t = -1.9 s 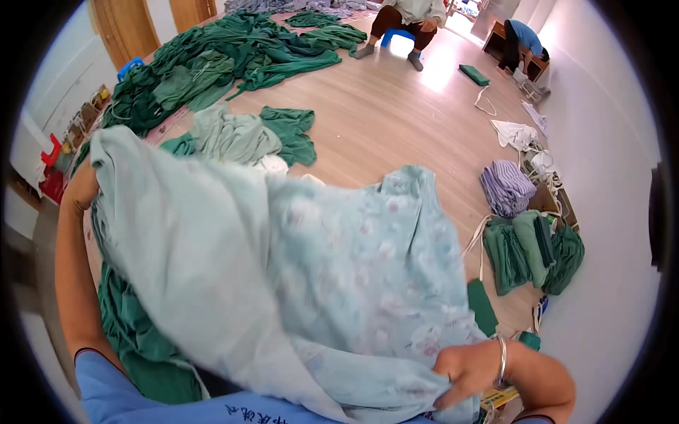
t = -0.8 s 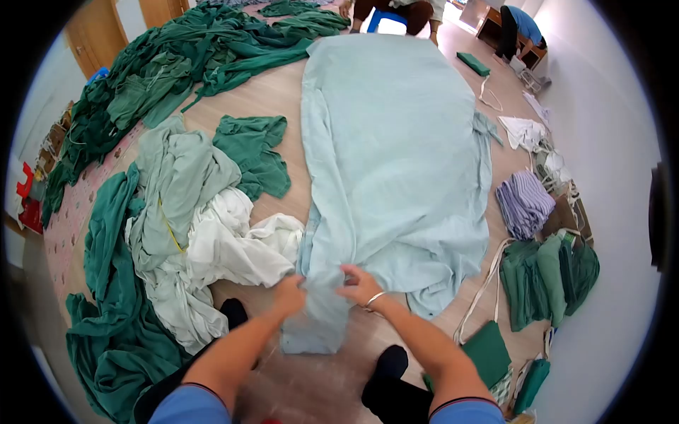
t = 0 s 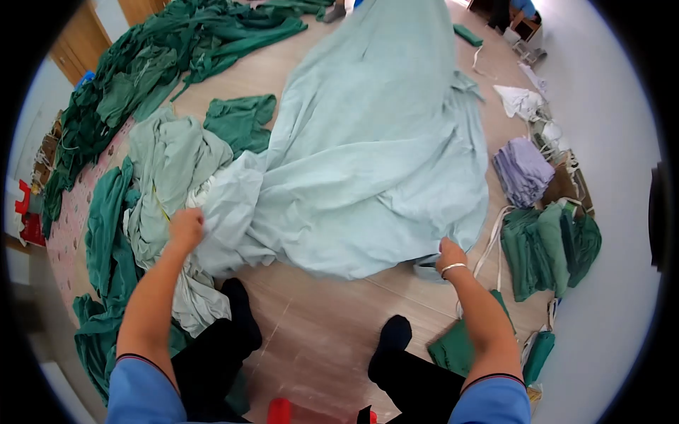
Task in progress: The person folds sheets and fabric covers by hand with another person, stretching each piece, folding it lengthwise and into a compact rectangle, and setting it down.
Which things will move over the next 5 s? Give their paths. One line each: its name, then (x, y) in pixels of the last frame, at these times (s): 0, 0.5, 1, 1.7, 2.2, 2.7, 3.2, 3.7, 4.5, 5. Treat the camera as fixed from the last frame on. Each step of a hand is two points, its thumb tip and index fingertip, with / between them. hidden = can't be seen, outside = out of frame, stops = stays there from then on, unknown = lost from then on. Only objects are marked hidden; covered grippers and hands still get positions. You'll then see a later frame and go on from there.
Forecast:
light blue patterned sheet: (366, 164) (402, 279) (488, 397) (429, 396) (455, 313) outside outside outside (444, 423) outside
left hand: (187, 216)/(193, 215) (377, 401)/(402, 358) (186, 272)/(177, 254) outside (135, 276)/(132, 266) (78, 386)/(52, 358) outside outside outside outside
right hand: (447, 256)/(446, 247) outside unknown

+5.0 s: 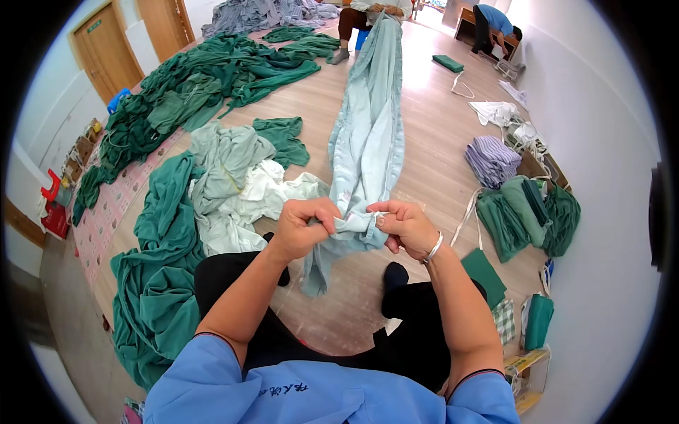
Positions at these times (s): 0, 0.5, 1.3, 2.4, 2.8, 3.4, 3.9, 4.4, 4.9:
light blue patterned sheet: (368, 143) (350, 145) (376, 117) (295, 149) (317, 67) (350, 145) (370, 187) (335, 208) (368, 172)
left hand: (326, 229)/(331, 229) (327, 212)/(332, 196) (266, 249)/(272, 241) (83, 224)/(73, 201) (199, 288)/(195, 270) (299, 252)/(326, 253) (287, 257)/(300, 247) (267, 291)/(272, 281) (319, 255)/(315, 254)
right hand: (377, 220)/(370, 212) (387, 167)/(385, 166) unknown

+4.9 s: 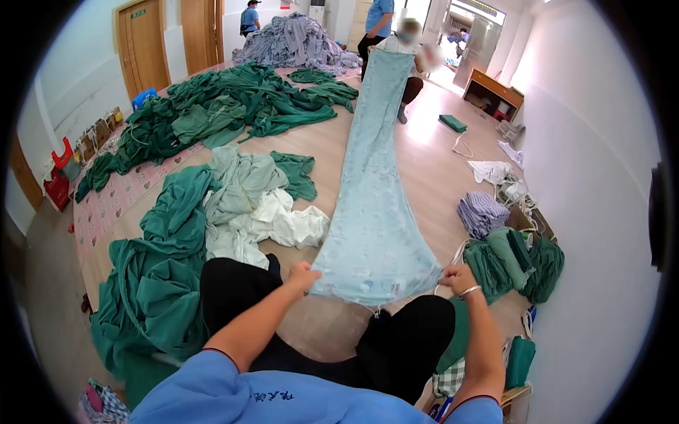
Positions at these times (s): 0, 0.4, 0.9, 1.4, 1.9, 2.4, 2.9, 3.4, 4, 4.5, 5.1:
light blue patterned sheet: (373, 201) (377, 195) (378, 185) (378, 185) (378, 185) (385, 197) (404, 188) (408, 212) (376, 259) (368, 256) (377, 219)
left hand: (320, 273)/(316, 271) (327, 299)/(322, 298) (337, 274)/(332, 278) (325, 251)/(334, 259) (342, 218)/(343, 225) (363, 210)/(360, 212) (386, 166)/(393, 169) (350, 217)/(349, 212) (334, 311)/(331, 313) (330, 317)/(321, 322) (353, 259)/(354, 261)
right hand: (440, 279)/(444, 279) (415, 312)/(417, 313) (408, 300)/(409, 295) (396, 270)/(393, 276) (405, 264)/(402, 270) (394, 277)/(391, 282) (411, 230)/(394, 229) (426, 246)/(420, 245) (404, 312)/(407, 312) (400, 319)/(407, 317) (405, 277)/(402, 278)

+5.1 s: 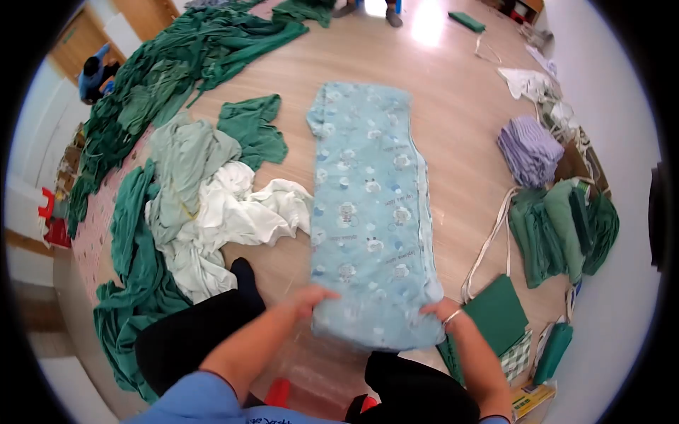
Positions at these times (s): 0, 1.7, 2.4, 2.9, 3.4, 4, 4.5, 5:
light blue patterned sheet: (371, 217) hidden (358, 312) (396, 201) (395, 208) (380, 248) (385, 226) (368, 249)

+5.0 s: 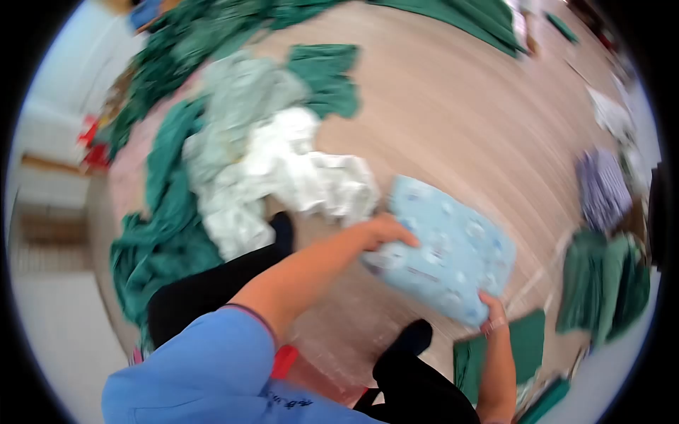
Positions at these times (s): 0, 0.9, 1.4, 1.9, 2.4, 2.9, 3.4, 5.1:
light blue patterned sheet: (443, 249) (85, 341) (149, 364) (161, 359) stops
pale green sheet with yellow trim: (239, 111) (239, 111) (239, 111) (239, 111) (239, 111) (139, 147) hidden hidden
right hand: (486, 305)/(478, 297) (68, 321)/(73, 292) (119, 355)/(119, 341) (305, 388)/(312, 371) (384, 379)/(392, 356) (356, 384)/(366, 359) unknown

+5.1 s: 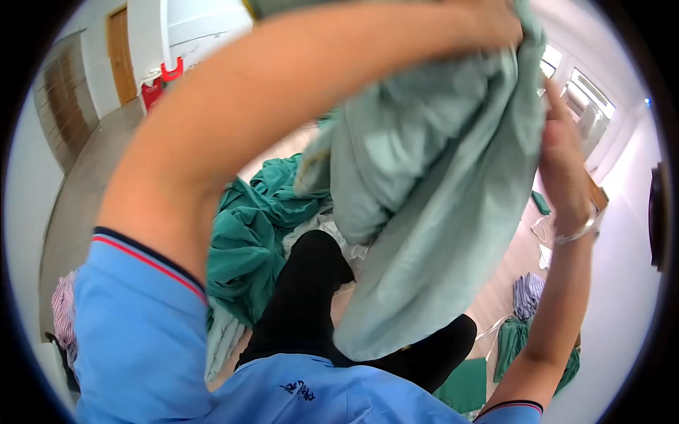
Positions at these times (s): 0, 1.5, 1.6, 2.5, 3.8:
pale green sheet with yellow trim: (435, 170) (420, 186) (376, 192) (472, 220) (498, 269)
left hand: (518, 69)/(504, 53) outside outside (563, 181)/(561, 173) (558, 226)/(562, 221)
right hand: (495, 131)/(505, 96) (406, 297)/(413, 288) (467, 271)/(472, 269) (543, 201)/(547, 181) (536, 291)/(542, 268)

